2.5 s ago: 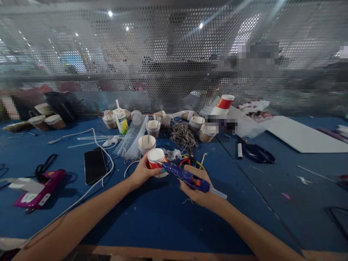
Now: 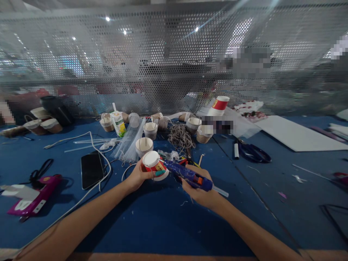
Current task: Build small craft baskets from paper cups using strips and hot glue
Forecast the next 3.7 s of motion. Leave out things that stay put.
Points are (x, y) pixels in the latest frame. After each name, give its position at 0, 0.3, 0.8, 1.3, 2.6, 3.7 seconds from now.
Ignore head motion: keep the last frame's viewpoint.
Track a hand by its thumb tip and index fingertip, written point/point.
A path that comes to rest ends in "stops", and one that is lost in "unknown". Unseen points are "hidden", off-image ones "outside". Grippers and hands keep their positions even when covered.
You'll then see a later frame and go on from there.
blue hot glue gun: (188, 175) (189, 175) (189, 175) (189, 175) (196, 153) (207, 172)
right hand: (199, 176)/(205, 183) (200, 176)/(206, 182) (200, 176)/(208, 182) (201, 176)/(208, 182) (213, 158)/(221, 155) (184, 185)/(185, 178)

